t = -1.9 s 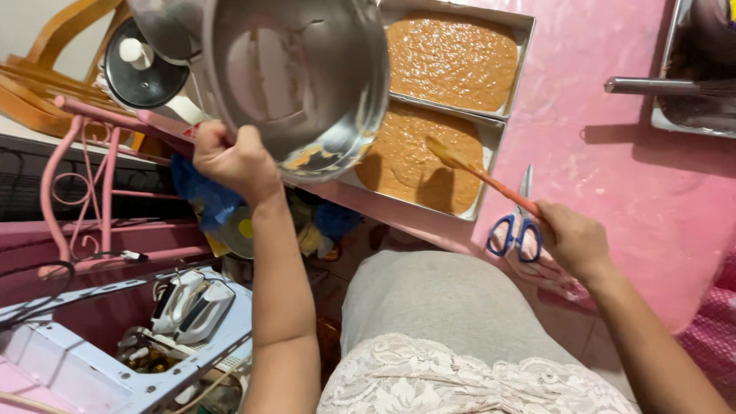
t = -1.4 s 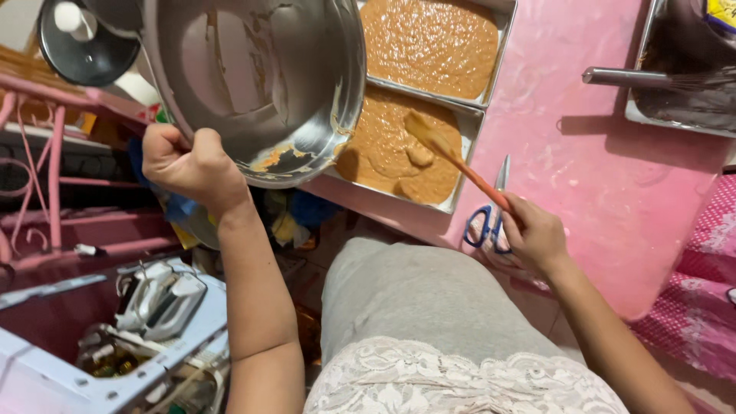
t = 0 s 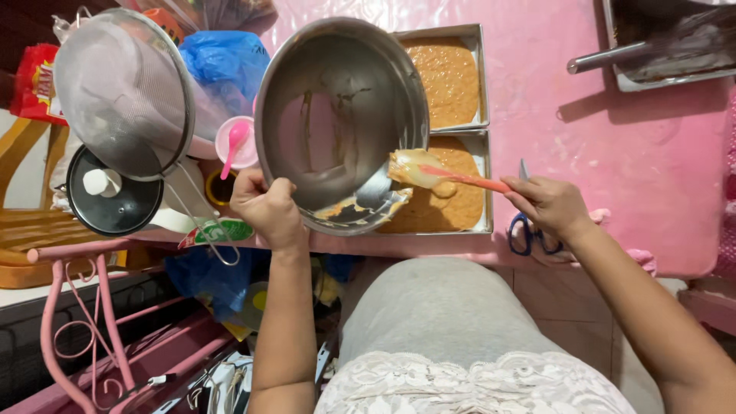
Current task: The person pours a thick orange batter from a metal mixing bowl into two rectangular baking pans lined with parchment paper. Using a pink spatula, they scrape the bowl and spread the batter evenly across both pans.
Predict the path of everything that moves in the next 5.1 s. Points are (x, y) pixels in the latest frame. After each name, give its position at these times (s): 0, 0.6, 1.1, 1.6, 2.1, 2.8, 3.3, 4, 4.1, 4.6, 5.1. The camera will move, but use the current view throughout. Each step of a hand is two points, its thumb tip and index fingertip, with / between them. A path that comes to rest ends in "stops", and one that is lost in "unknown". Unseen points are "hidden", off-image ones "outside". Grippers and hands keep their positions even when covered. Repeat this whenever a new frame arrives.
pink-handled spatula: (458, 177) (506, 179) (440, 146) (477, 171) (494, 177) (440, 140) (496, 154) (438, 132) (437, 136) (489, 159) (499, 132)
left hand: (289, 186)/(272, 192) (285, 193)/(269, 208) (298, 183)/(282, 198) (298, 184)/(282, 198) (292, 181)/(274, 193) (292, 189)/(273, 193) (285, 190)/(266, 193) (290, 198)/(269, 199) (291, 199)/(269, 202) (282, 191)/(264, 205) (279, 195)/(260, 211)
right hand: (510, 194)/(506, 180) (556, 192)/(557, 186) (495, 169)/(485, 150) (534, 196)/(522, 174) (549, 200)/(541, 182) (485, 166)/(477, 156) (528, 189)/(531, 172) (476, 167)/(466, 163) (478, 171)/(470, 164) (529, 192)/(529, 183) (536, 172)/(528, 171)

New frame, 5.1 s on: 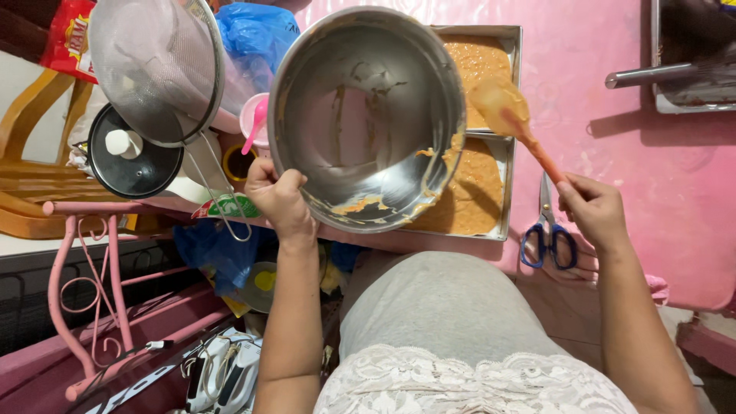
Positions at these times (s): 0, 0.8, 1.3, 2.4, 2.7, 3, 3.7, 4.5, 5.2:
stainless steel mixing bowl: (367, 118) (377, 129) (361, 119) (390, 117) (405, 125) (397, 110) (389, 102) (387, 94) (398, 97)
pink-handled spatula: (528, 139) (481, 160) (544, 135) (389, 147) (417, 55) (472, 75) (446, 140) (464, 87) (517, 88)
left hand: (301, 177)/(280, 190) (317, 176)/(296, 177) (294, 166)/(270, 176) (315, 114)/(297, 145) (343, 138)/(317, 148) (319, 144)/(298, 155) (316, 152)/(306, 157) (315, 157)/(301, 165) (321, 150)/(301, 161)
right hand: (561, 184)/(553, 182) (522, 191)/(524, 173) (574, 181)/(581, 181) (440, 134)/(415, 122) (483, 33)/(473, 33) (542, 80)/(540, 91) (494, 162)/(483, 155) (510, 111)/(508, 105) (589, 118)/(580, 104)

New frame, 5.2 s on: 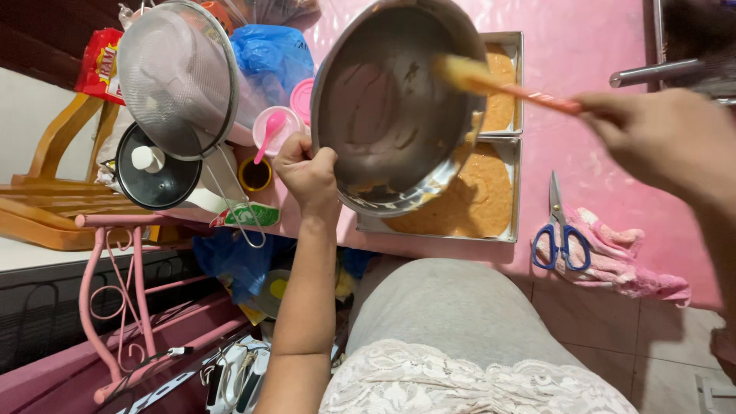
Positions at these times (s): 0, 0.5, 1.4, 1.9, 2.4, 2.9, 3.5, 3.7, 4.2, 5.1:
stainless steel mixing bowl: (398, 103) (389, 108) (391, 112) (402, 109) (383, 108) (392, 98) (371, 77) (366, 75) (355, 88) (392, 40)
pink-handled spatula: (513, 90) (467, 196) (440, 200) (459, 89) (418, 178) (408, 155) (478, 167) (473, 166) (470, 151) (489, 113)
left hand: (327, 155)/(308, 167) (326, 157)/(310, 170) (337, 163)/(330, 172) (337, 158)/(330, 167) (315, 146)/(305, 148) (335, 129)/(320, 144) (301, 124)/(286, 128) (308, 130)/(289, 139) (303, 140)/(285, 153) (331, 87)/(319, 103)
right hand: (583, 114)/(575, 102) (513, 218)/(508, 213) (487, 223)/(478, 214) (528, 123)/(510, 102) (460, 211)/(447, 199) (464, 192)/(448, 182) (514, 218)/(512, 201) (517, 216)/(512, 200) (521, 187)/(511, 168) (541, 128)/(527, 122)

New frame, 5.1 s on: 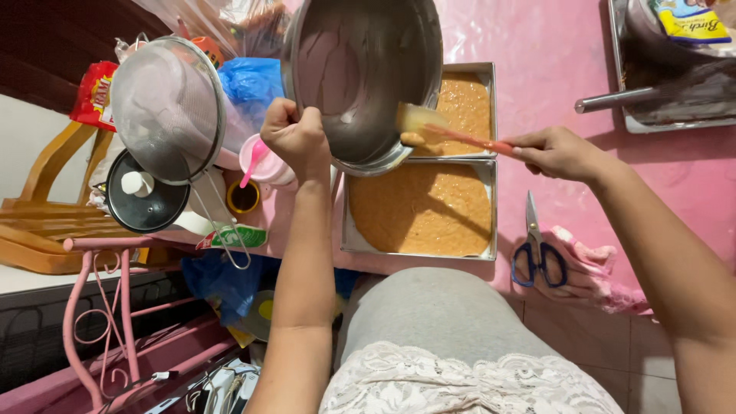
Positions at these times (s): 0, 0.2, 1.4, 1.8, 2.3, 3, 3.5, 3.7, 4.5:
stainless steel mixing bowl: (362, 74) (335, 55) (357, 60) (347, 63) (330, 66) (341, 71) (346, 70) (335, 71) (367, 105)
pink-handled spatula: (460, 137) (479, 131) (450, 84) (439, 142) (448, 129) (460, 126) (457, 132) (473, 133) (525, 188)
left hand: (307, 116)/(295, 131) (295, 100)/(286, 115) (317, 100)/(310, 111) (315, 103)/(311, 110) (297, 119)/(291, 126) (317, 109)/(316, 120) (310, 109)/(308, 119) (304, 110)/(300, 119) (300, 143)/(278, 155)
right hand: (507, 151)/(496, 145) (531, 151)/(516, 143) (492, 115)/(485, 100) (493, 150)/(483, 151) (472, 163)/(466, 150) (485, 168)/(482, 148) (490, 159)/(484, 148) (501, 169)/(495, 158) (521, 251)/(525, 243)

